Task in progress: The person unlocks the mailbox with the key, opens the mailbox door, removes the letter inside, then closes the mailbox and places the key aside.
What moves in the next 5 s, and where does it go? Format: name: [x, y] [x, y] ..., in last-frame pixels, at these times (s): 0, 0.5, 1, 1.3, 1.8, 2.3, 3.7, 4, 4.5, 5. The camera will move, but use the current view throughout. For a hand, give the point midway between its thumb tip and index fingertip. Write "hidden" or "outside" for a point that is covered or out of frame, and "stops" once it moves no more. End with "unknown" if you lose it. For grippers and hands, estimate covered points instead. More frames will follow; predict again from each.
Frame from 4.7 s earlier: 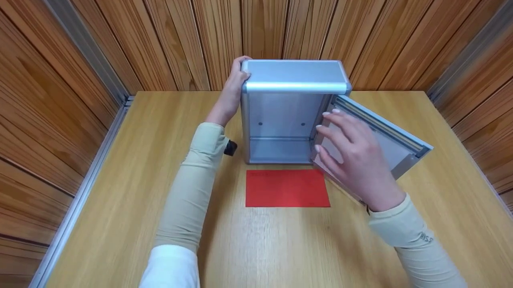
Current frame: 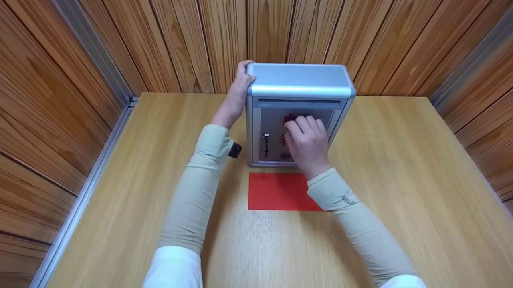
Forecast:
bunch of black-headed keys: [266, 144] [266, 144] [266, 146] [267, 149] [269, 148] [269, 148] [267, 147] [269, 150] [274, 156] [307, 172]
right hand: [289, 126] [282, 140] [268, 147] [265, 148] [268, 148] [267, 149] [266, 150] [267, 155] [274, 163] [306, 176]

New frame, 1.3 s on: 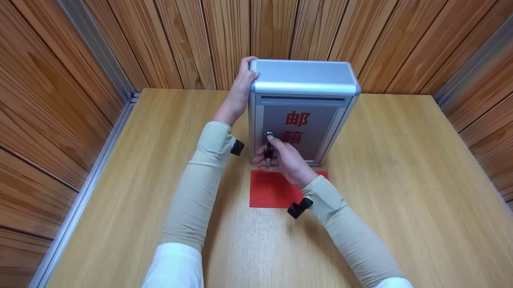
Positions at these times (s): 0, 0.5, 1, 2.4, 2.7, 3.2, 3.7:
bunch of black-headed keys: [269, 146] [271, 145] [271, 146] [269, 144] [271, 147] [276, 154] [309, 170]
right hand: [267, 146] [270, 146] [269, 146] [268, 147] [269, 153] [276, 161] [308, 174]

